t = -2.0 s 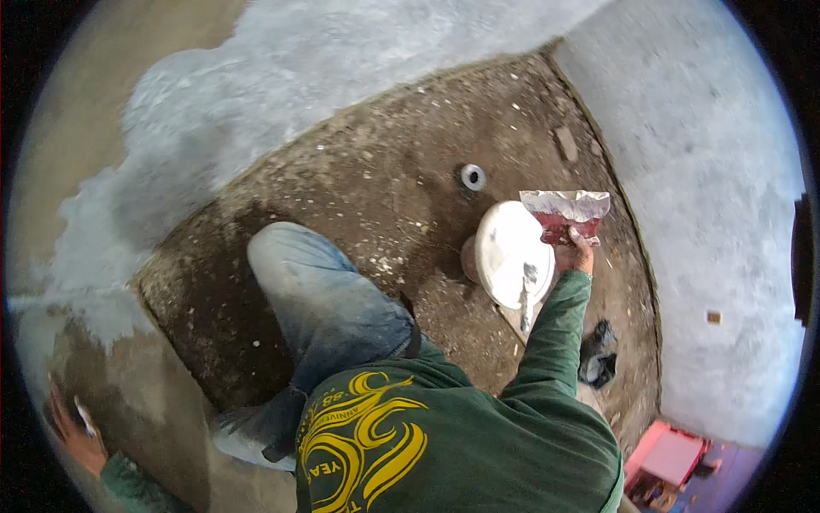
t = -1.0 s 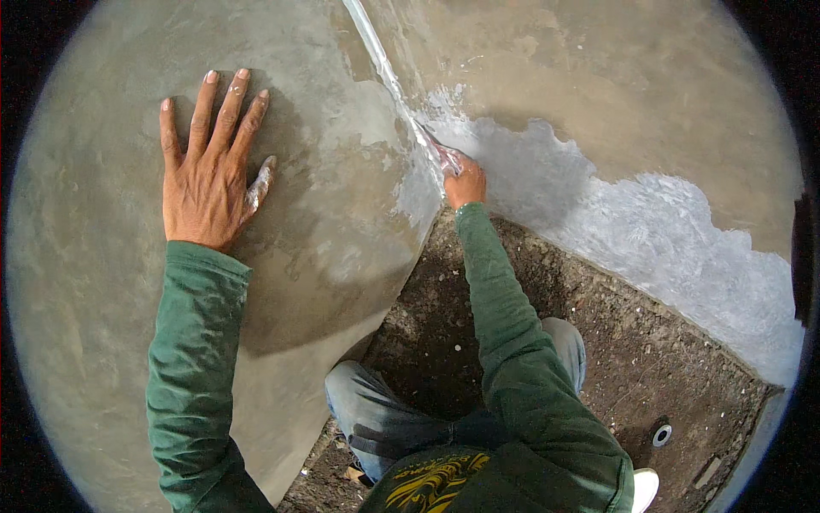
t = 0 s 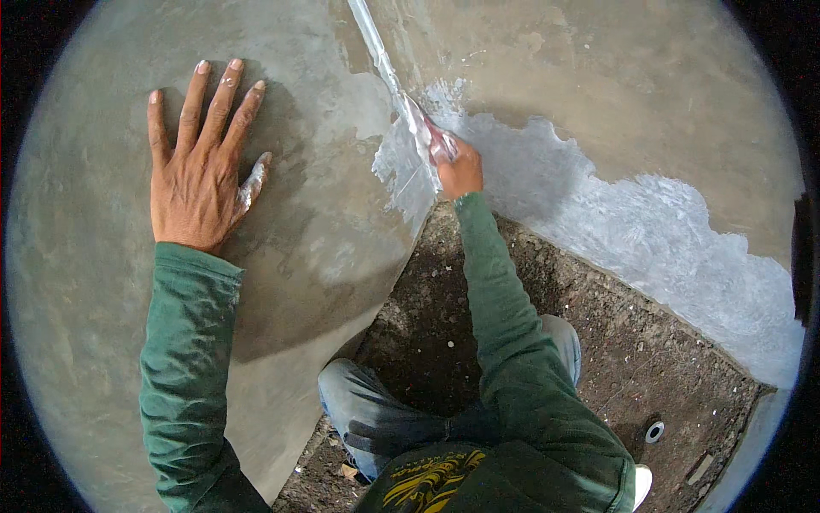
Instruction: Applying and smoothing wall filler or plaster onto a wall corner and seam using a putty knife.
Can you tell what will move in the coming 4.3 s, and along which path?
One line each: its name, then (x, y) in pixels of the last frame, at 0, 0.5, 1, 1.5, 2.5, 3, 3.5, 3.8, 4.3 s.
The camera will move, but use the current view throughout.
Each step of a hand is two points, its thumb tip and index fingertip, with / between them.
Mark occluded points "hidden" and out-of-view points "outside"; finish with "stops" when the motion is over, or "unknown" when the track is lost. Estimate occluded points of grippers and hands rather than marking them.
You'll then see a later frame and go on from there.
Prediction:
wide red plaster scraper: (429, 137) (409, 124) (402, 90) (403, 53) outside (314, 1) outside outside outside
right hand: (434, 149)/(436, 133) (413, 143)/(415, 126) (407, 112)/(406, 94) (405, 79)/(411, 62) (384, 21)/(391, 16) (343, 19)/(350, 7) outside outside outside

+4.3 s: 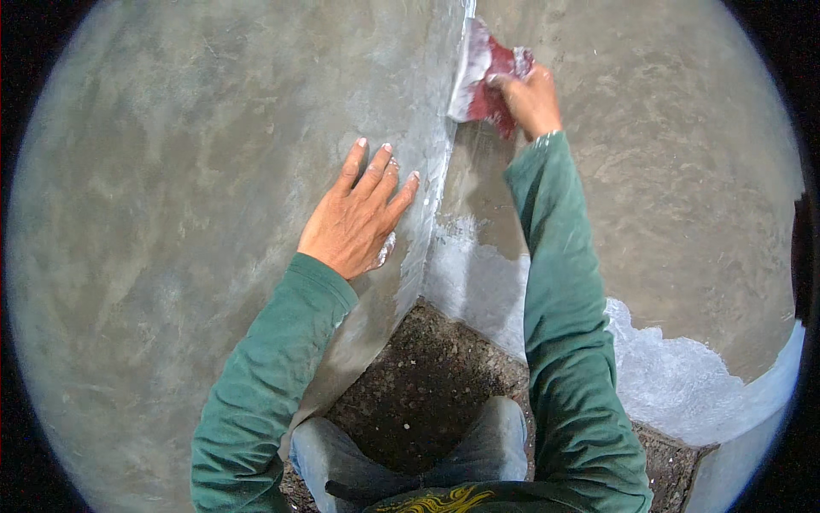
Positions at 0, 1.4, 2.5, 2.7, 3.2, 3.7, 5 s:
wide red plaster scraper: (484, 80) (495, 52) (484, 136) (456, 177) (410, 271) (418, 258) (411, 301)
left hand: (388, 231)/(415, 179) (387, 228)/(412, 177) (373, 227)/(405, 179) (369, 226)/(405, 178) (359, 219)/(395, 177) (369, 213)/(391, 174) (385, 216)/(399, 170)
right hand: (493, 78)/(499, 85) (512, 51)/(511, 53) (488, 140)/(487, 136) (463, 189)/(466, 179) (420, 289)/(417, 272) (420, 282)/(421, 261) (420, 294)/(422, 296)

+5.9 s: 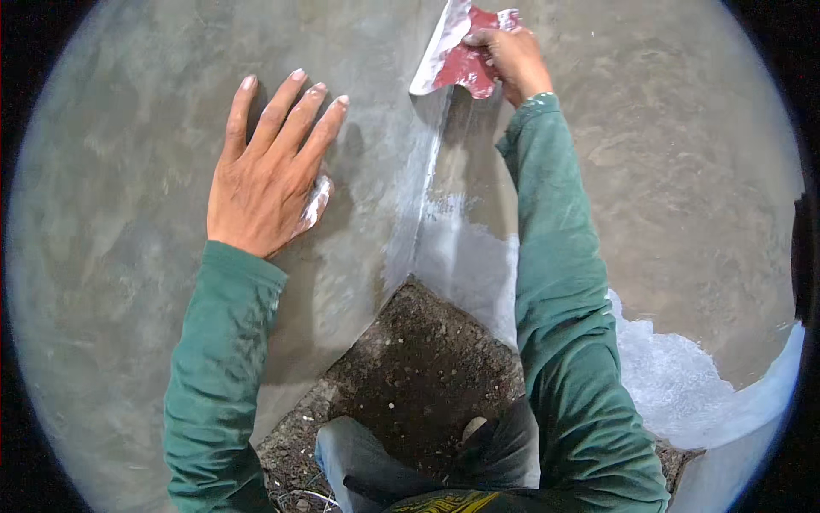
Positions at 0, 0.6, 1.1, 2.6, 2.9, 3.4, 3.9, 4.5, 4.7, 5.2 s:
wide red plaster scraper: (459, 51) (486, 14) (480, 23) (479, 39) (472, 60) (407, 137) (493, 15) (461, 83) (442, 124) (410, 198)
left hand: (310, 168)/(348, 104) (322, 179)/(351, 112) (332, 183)/(361, 112) (318, 175)/(359, 110) (310, 176)/(350, 110) (312, 173)/(359, 105) (303, 179)/(349, 113) (305, 176)/(358, 107) (303, 175)/(357, 105) (291, 167)/(351, 105)
right hand: (475, 40)/(479, 46) (500, 6)/(508, 12) (472, 20)/(480, 25) (482, 34)/(484, 34) (474, 67)/(477, 64) (420, 168)/(415, 136) (502, 3)/(510, 12) (458, 99)/(461, 89) (445, 147)/(444, 131) (418, 227)/(415, 208)

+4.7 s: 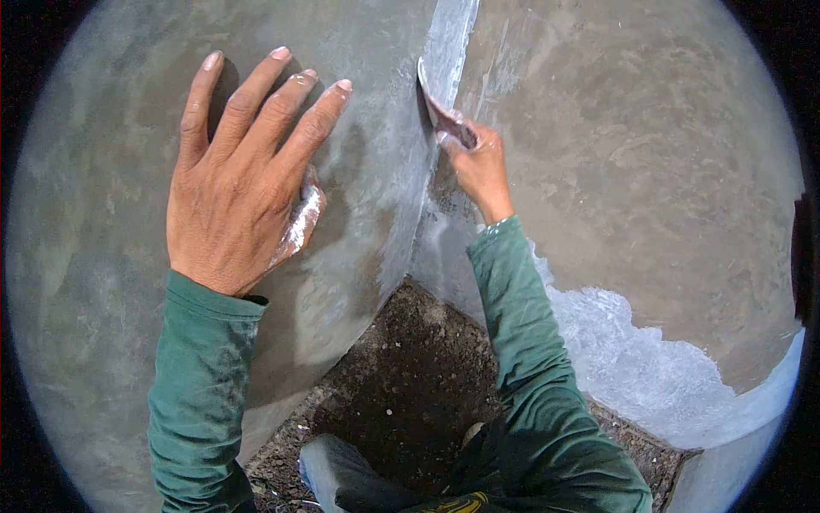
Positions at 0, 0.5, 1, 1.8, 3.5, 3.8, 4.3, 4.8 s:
wide red plaster scraper: (443, 113) (405, 196) (421, 187) (412, 251) (406, 272) (428, 196) (452, 61) (494, 4)
left hand: (280, 174)/(346, 85) (265, 165)/(338, 85) (271, 162)/(335, 85) (289, 166)/(321, 84) (313, 161)/(338, 99) (283, 151)/(347, 75) (283, 170)/(338, 81) unknown
right hand: (446, 139)/(444, 121) (414, 227)/(411, 206) (413, 218)/(417, 207) (415, 248)/(416, 243) (409, 271)/(411, 273) (437, 192)/(436, 193) (469, 52)/(465, 52) outside/(511, 3)

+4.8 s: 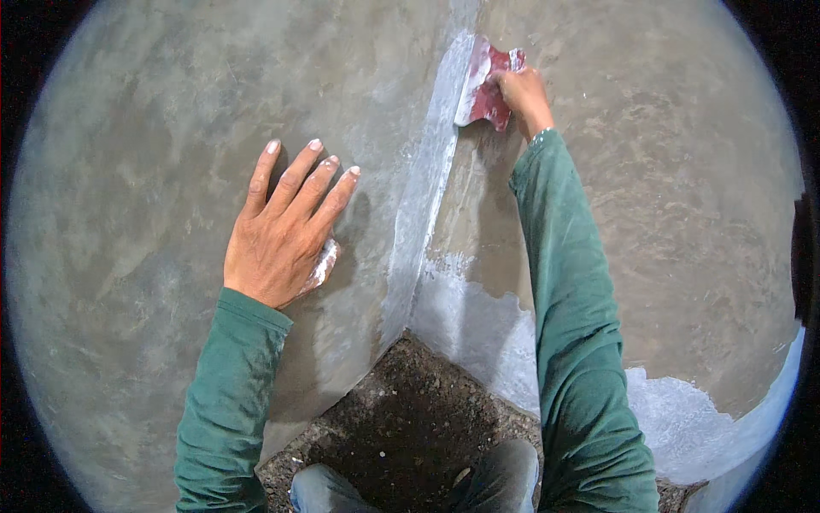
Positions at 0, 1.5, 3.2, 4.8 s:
wide red plaster scraper: (484, 83) (411, 275) (352, 337) (389, 311)
right hand: (495, 76)/(499, 81) (411, 291)/(409, 270) (352, 361)/(358, 339) (383, 326)/(386, 319)

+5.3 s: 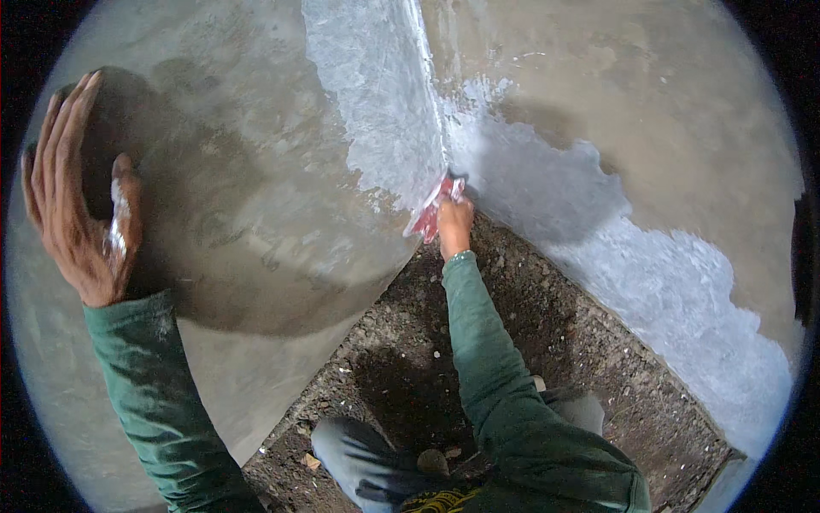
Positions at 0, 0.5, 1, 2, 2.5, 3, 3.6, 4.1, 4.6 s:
wide red plaster scraper: (433, 209) outside (625, 352) hidden hidden hidden outside outside outside
left hand: (109, 150)/(96, 84) (163, 212)/(160, 160) (294, 457)/(275, 401) (283, 509)/(288, 500) (279, 507)/(296, 508) (331, 475)/(346, 440) outside/(388, 490) outside/(517, 498) (556, 508)/(559, 491)
right hand: (439, 197)/(437, 205) outside (623, 409)/(621, 378) unknown

